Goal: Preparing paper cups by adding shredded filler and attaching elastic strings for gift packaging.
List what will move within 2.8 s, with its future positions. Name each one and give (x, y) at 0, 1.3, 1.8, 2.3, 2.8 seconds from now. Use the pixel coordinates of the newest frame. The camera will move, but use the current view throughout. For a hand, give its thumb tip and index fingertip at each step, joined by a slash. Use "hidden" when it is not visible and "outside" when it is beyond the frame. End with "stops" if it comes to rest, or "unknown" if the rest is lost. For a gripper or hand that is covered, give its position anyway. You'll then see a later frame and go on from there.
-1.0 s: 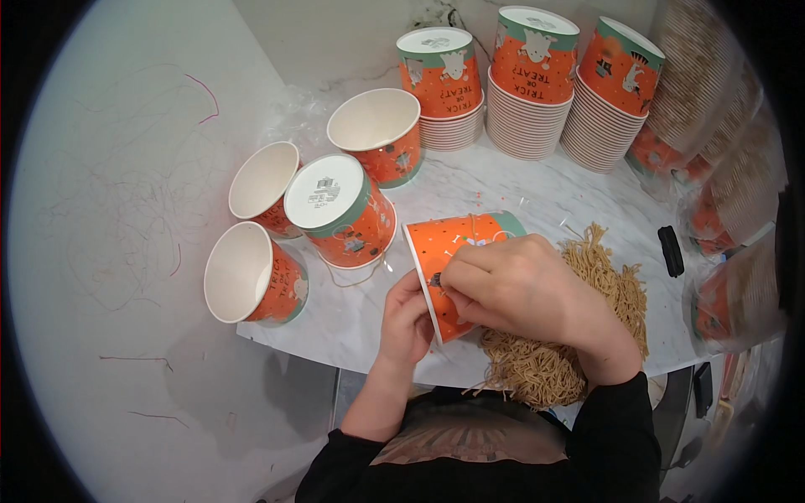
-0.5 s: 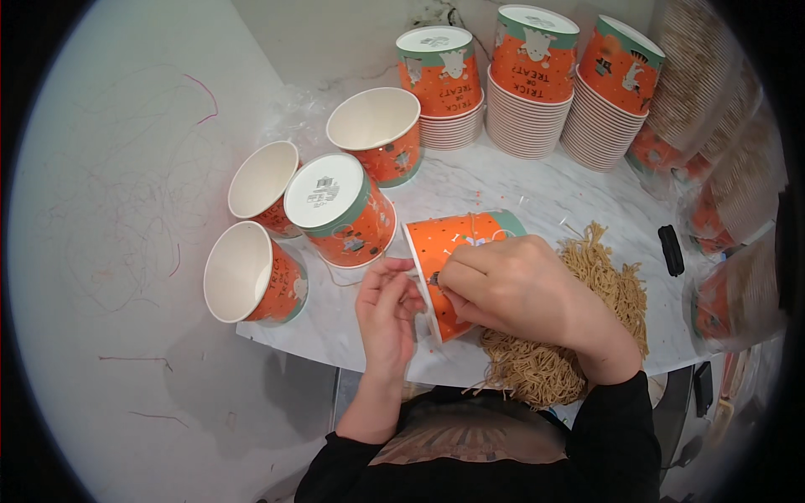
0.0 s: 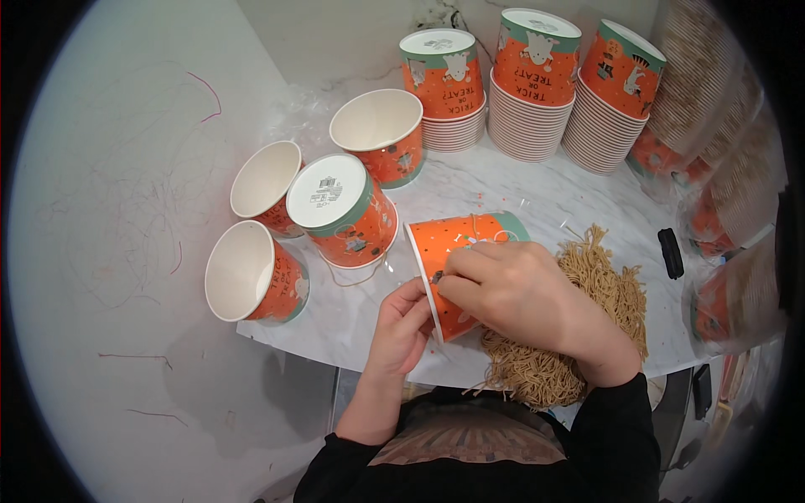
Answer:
orange Halloween paper cup: (457, 262) (462, 324) (474, 307) (482, 296) (485, 306)
tan elastic string: (475, 231) (448, 260) (448, 273) (460, 236) (428, 354)
left hand: (430, 296)/(441, 282) (441, 308)/(447, 298) (437, 281)/(443, 275) (450, 247)/(451, 225) (417, 263)/(415, 261)
right hand: (468, 303)/(464, 290) (456, 254)/(453, 249) (466, 282)/(458, 271) (488, 241)/(480, 232) (490, 236)/(482, 228)

